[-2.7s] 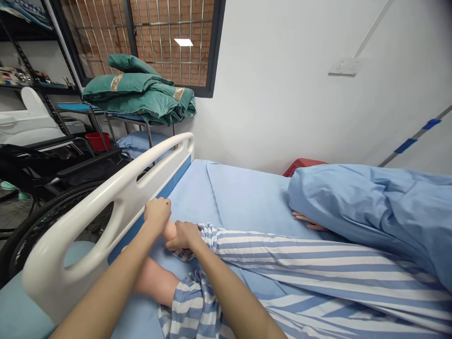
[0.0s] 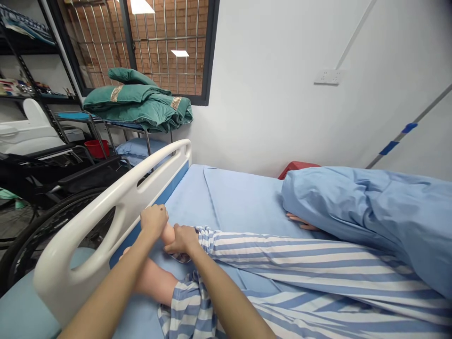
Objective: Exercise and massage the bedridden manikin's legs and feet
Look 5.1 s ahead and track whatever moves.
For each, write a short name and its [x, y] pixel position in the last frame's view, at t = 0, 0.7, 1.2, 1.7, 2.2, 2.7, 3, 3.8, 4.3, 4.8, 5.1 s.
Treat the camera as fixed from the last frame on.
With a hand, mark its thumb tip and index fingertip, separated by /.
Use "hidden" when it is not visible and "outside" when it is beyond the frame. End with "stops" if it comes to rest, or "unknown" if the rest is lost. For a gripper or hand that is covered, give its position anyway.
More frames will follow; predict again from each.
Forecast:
manikin's left foot: [148, 278] [148, 278] [148, 278] [148, 278] [148, 278] [148, 278] [148, 278] [141, 278] [139, 281] [138, 281] [143, 280]
left hand: [162, 210]/[160, 213] [165, 212]/[162, 217] [164, 213]/[165, 214] [161, 214]/[159, 213] [166, 215]/[163, 219] [159, 213]/[159, 212] [151, 230]/[146, 230] [139, 249]/[138, 253] [132, 247]/[131, 253] [134, 247]/[134, 250] [145, 246]/[142, 249]
right hand: [166, 251]/[176, 233] [167, 251]/[176, 233] [166, 250]/[176, 233] [165, 251]/[176, 234] [166, 250]/[176, 233] [165, 251]/[176, 234] [164, 251]/[174, 235] [150, 315]/[157, 271] stops

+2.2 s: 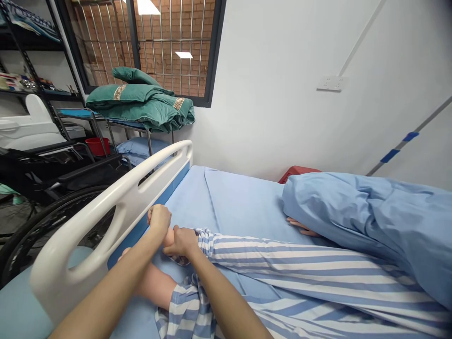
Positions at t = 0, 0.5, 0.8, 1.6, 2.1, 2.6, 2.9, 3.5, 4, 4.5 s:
manikin's left foot: [150, 281] [150, 281] [150, 281] [138, 281] [136, 284] [135, 285] [140, 283] stops
left hand: [166, 216]/[163, 220] [159, 214]/[159, 212] [150, 231]/[145, 231] [138, 250]/[136, 255] [130, 248]/[129, 254] [133, 248]/[133, 251] [143, 248]/[140, 250] [134, 248]/[133, 252] [130, 251]/[130, 253] [144, 248]/[143, 251]
right hand: [165, 252]/[175, 234] [163, 253]/[174, 236] [163, 252]/[173, 236] [147, 319]/[155, 274] stops

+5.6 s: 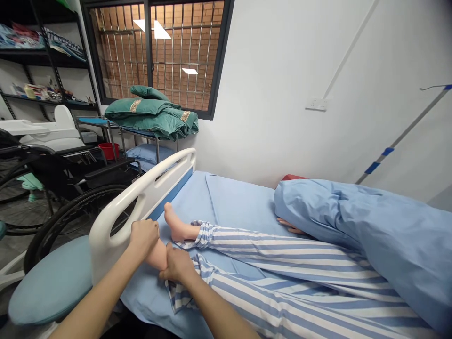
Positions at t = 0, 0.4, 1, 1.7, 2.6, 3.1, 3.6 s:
manikin's right foot: [176, 226] [176, 226] [176, 226] [176, 226] [176, 226] [173, 218] [172, 218]
right hand: [161, 278]/[168, 252] [161, 278]/[168, 252] [160, 280]/[167, 253] [161, 278]/[167, 252] [174, 232]/[178, 219] [174, 235]/[177, 226] [174, 236]/[179, 224]

